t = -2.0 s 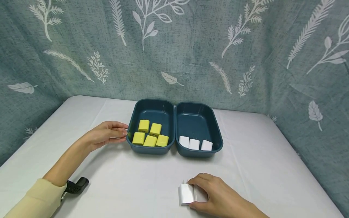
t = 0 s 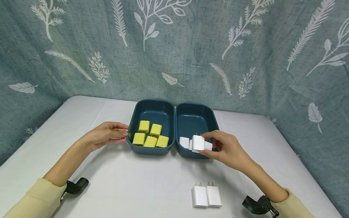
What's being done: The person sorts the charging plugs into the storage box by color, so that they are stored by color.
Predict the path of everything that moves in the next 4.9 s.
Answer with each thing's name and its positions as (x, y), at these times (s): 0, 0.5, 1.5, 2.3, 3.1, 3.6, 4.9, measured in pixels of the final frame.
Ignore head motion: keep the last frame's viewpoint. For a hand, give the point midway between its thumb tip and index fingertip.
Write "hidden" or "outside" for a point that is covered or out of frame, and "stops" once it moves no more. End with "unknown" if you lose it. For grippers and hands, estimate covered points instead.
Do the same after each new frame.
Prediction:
white charging plug: (198, 143) (196, 133) (187, 127) (185, 130) stops
right hand: (205, 145) (202, 133) (192, 127) (190, 126) (203, 136) (214, 157) (204, 194)

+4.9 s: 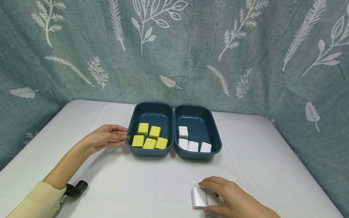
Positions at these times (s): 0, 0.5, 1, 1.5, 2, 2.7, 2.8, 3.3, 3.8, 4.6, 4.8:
white charging plug: (199, 197) (199, 197) (198, 197) (200, 192) (203, 180) (205, 149) (205, 145) (203, 133) (198, 129) (193, 131) (193, 131)
right hand: (203, 194) (203, 196) (202, 196) (205, 190) (209, 179) (211, 151) (211, 147) (209, 134) (204, 130) (197, 130) (197, 130)

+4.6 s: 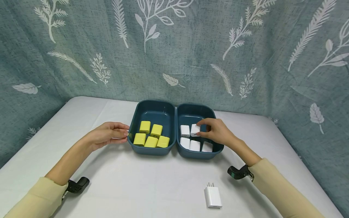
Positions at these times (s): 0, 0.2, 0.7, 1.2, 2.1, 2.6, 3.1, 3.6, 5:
white charging plug: (213, 197) (213, 197) (213, 197) (213, 197) (213, 197) (213, 197) (213, 197) (212, 197) (221, 163)
right hand: (200, 129) (199, 130) (200, 128) (205, 129) (220, 151) (220, 179) (217, 193) (216, 194) (227, 163)

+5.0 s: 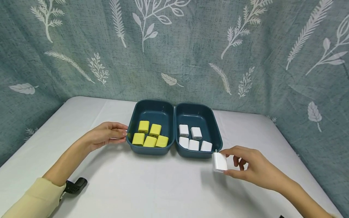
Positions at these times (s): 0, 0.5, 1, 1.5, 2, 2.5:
white charging plug: (219, 162) (220, 143) (218, 132) (213, 126) (209, 126) hidden
right hand: (225, 162) (225, 144) (223, 133) (218, 127) (214, 126) unknown

